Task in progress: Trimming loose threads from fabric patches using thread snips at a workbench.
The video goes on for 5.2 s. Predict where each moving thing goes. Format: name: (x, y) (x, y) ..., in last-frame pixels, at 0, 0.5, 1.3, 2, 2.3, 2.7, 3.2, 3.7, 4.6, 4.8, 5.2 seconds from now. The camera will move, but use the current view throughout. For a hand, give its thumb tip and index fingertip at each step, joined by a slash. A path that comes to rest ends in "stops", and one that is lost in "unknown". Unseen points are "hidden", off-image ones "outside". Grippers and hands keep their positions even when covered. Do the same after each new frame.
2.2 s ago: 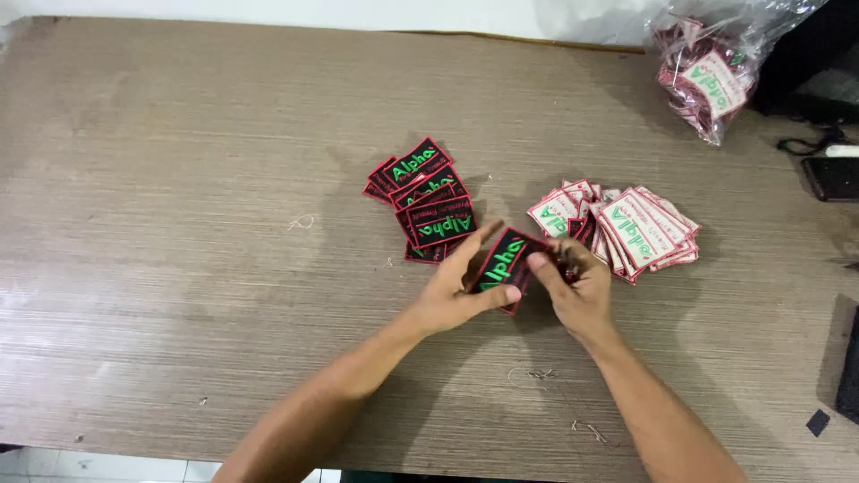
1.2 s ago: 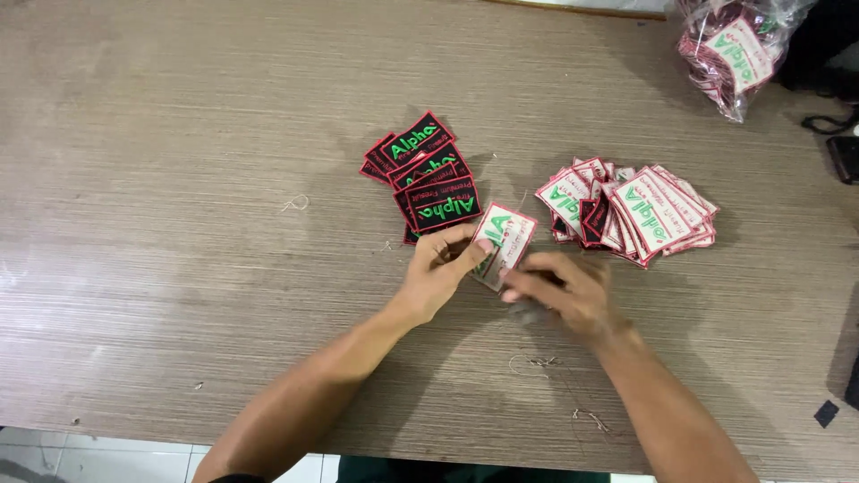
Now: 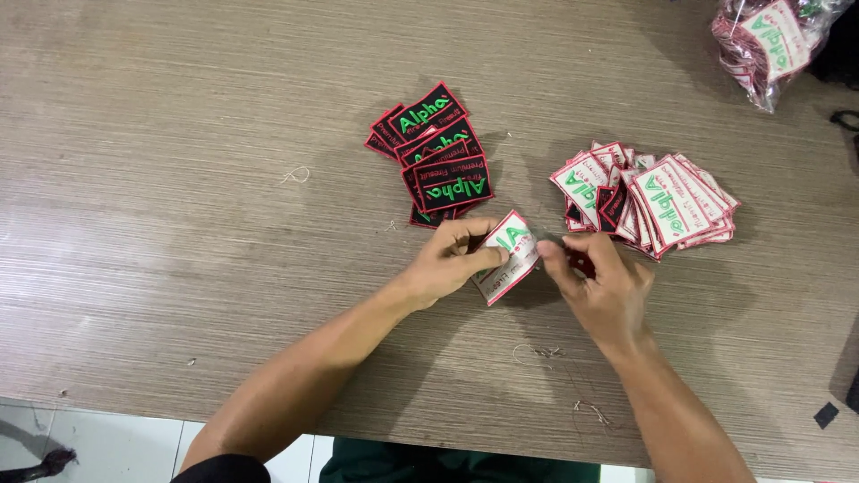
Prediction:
black Alpha patch with red border and white back: (505, 258) (513, 259) (508, 235) (507, 237) (508, 240) (513, 246) (509, 245) (509, 250) (504, 256) stops
red-handled thread snips: (574, 259) (609, 235) (554, 238) (566, 236) (552, 244) (553, 248) (559, 247) (562, 248) (571, 236) (572, 240) (574, 252)
left hand: (514, 254)/(524, 241) (511, 254)/(518, 244) (512, 242)/(510, 207) (508, 231)/(509, 205) (510, 234)/(515, 212) (517, 243)/(521, 231) (516, 236)/(519, 226) (513, 239)/(516, 229) (511, 249)/(517, 230) (518, 255)/(523, 228) (514, 257)/(525, 240)
right hand: (545, 243)/(568, 247) (593, 210)/(580, 229) (538, 243)/(554, 231) (552, 240)/(561, 235) (540, 244)/(555, 246) (533, 246)/(552, 248) (536, 245)/(559, 242) (541, 243)/(562, 242) (566, 235)/(574, 236) (559, 235)/(571, 213) (545, 249)/(568, 230)

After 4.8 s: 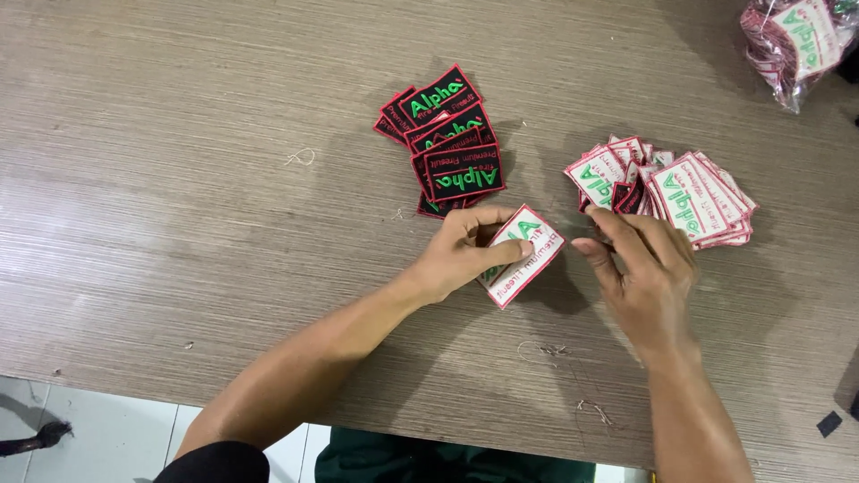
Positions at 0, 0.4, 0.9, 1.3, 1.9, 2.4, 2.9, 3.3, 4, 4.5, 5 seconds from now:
black Alpha patch with red border and white back: (519, 256) (514, 260) (513, 265) (515, 266) (509, 268) (510, 261) (515, 267) (515, 271) (516, 268) (512, 262) (508, 271)
red-handled thread snips: (590, 242) (593, 254) (593, 259) (600, 256) (584, 260) (594, 270) (594, 265) (587, 268) (572, 283) (597, 285) (582, 275)
left hand: (534, 254)/(539, 227) (529, 256)/(541, 239) (527, 259)/(537, 247) (530, 259)/(540, 246) (530, 269)/(538, 258) (529, 259)/(542, 235) (532, 269)/(548, 232) (530, 276)/(546, 211) (528, 261)/(536, 186) (527, 259)/(532, 191) (528, 270)/(547, 222)
right hand: (578, 235)/(591, 214) (562, 250)/(587, 231) (564, 252)/(596, 241) (568, 255)/(598, 235) (561, 260)/(579, 249) (560, 266)/(590, 257) (566, 265)/(596, 252) (561, 275)/(586, 254) (550, 273)/(546, 258) (563, 270)/(550, 267) (557, 281)/(579, 263)

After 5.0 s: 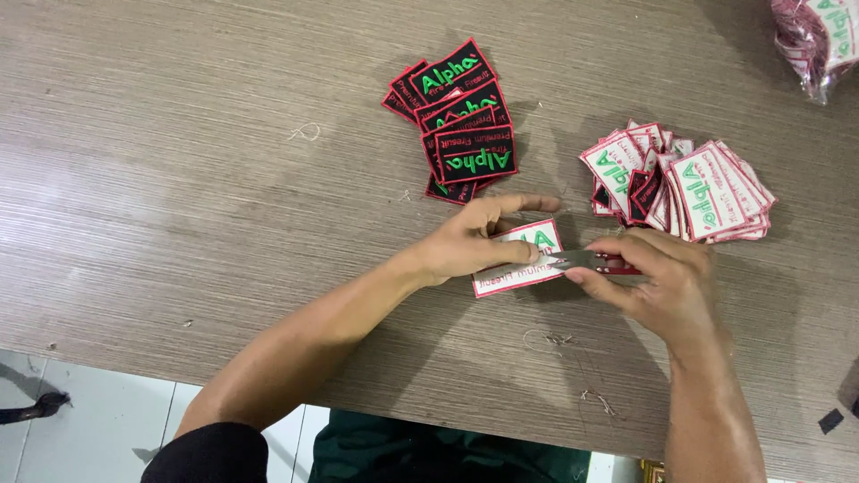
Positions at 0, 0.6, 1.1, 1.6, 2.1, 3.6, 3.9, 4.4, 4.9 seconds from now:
black Alpha patch with red border and white back: (518, 258) (526, 251) (539, 244) (550, 219) (551, 223) (562, 204) (562, 210) (566, 222) (569, 227)
red-handled thread snips: (595, 263) (640, 255) (608, 245) (602, 240) (605, 238) (581, 238) (584, 238) (586, 245) (598, 235)
left hand: (540, 257)/(560, 207) (541, 250)/(550, 188) (537, 218)/(544, 231) (539, 224)/(543, 221) (535, 237)/(546, 225) (544, 227)/(542, 206) (542, 227)/(540, 210) (542, 232)/(536, 175) (545, 237)/(554, 194)
right hand: (568, 269)/(592, 251) (599, 246)/(610, 236) (571, 235)/(579, 252) (578, 240)/(607, 230) (581, 240)/(596, 232) (557, 234)/(591, 228) (566, 232)/(587, 239) (560, 237)/(591, 237) (577, 227)/(608, 228)

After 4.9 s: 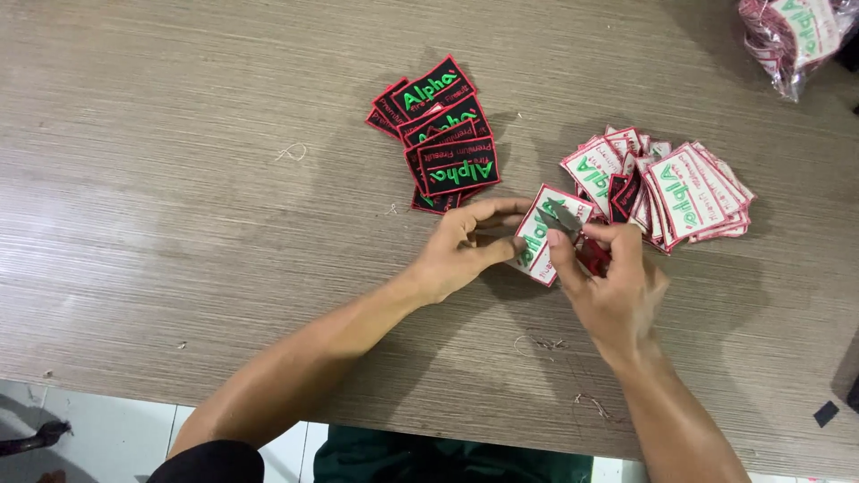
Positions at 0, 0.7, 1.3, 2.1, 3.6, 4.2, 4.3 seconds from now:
black Alpha patch with red border and white back: (550, 233) (549, 237) (548, 239) (559, 237) (540, 263) stops
left hand: (528, 244)/(535, 203) (536, 247)/(543, 209) (531, 248)/(539, 212) (513, 252)/(544, 227) (536, 247)/(534, 241) stops
right hand: (559, 234)/(589, 233) (559, 230)/(588, 235) (563, 233)/(582, 242) (540, 265)/(568, 236) (565, 232)/(560, 268) (584, 222)/(569, 260) (598, 218)/(561, 248)

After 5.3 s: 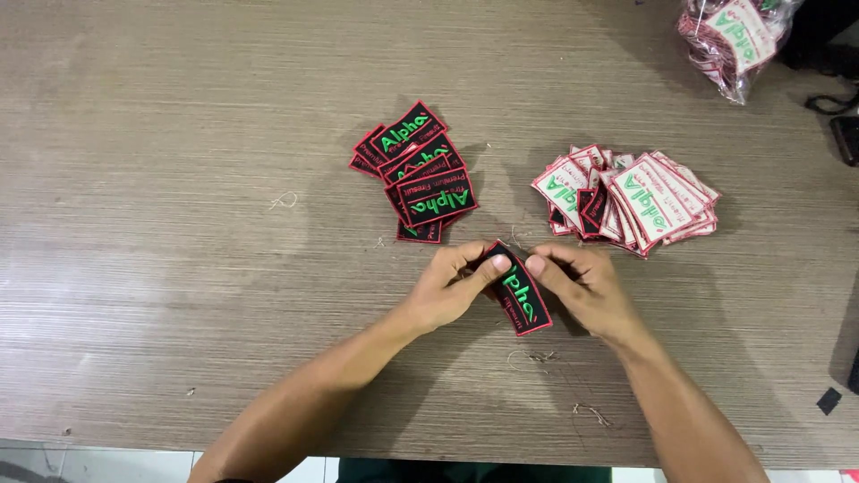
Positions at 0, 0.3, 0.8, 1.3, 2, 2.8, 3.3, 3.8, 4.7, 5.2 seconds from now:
black Alpha patch with red border and white back: (517, 288) (516, 292) (514, 298) (514, 298) (504, 262) (505, 249) (502, 255) (501, 256) (510, 243) (504, 232)
red-handled thread snips: (550, 266) (546, 267) (544, 269) (543, 268) (572, 249) (579, 233) (578, 234) (577, 239) (587, 231) (531, 247)
left hand: (506, 258)/(512, 267) (504, 266)/(510, 272) (510, 265)/(514, 274) (509, 268)/(512, 277) (489, 240)/(495, 247) (427, 206)/(488, 222) (505, 248)/(504, 233) (496, 238)/(498, 240) (492, 243)/(503, 243) (498, 236)/(497, 236)
right hand: (528, 262)/(529, 278) (526, 259)/(526, 280) (529, 259)/(528, 282) (528, 253)/(528, 279) (541, 240)/(531, 244) (547, 240)/(549, 246) (541, 244)/(543, 249) (543, 249)/(544, 252) (554, 235)/(550, 238) (522, 257)/(544, 233)

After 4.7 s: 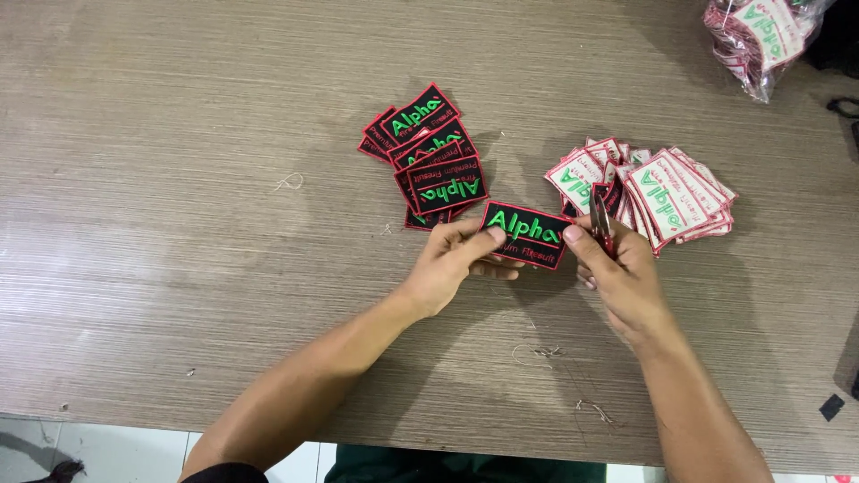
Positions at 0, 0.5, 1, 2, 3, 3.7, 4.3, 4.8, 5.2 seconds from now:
red-handled thread snips: (603, 225) (547, 239) (552, 252) (599, 242) (593, 265) (549, 261) (584, 226) (569, 259) (566, 259)
left hand: (505, 234)/(517, 234) (512, 227)/(511, 226) (504, 225)/(511, 212) (508, 231)/(510, 223) (514, 242)/(518, 247) (507, 250)/(509, 260) (515, 252)/(513, 251) (505, 245)/(508, 235) (508, 245)/(510, 236)
right hand: (569, 228)/(564, 231) (536, 250)/(560, 225) (533, 252)/(554, 243) (571, 229)/(573, 238) (564, 247)/(556, 257) (545, 260)/(544, 251) (591, 224)/(570, 222) (548, 255)/(565, 251) (543, 255)/(562, 256)

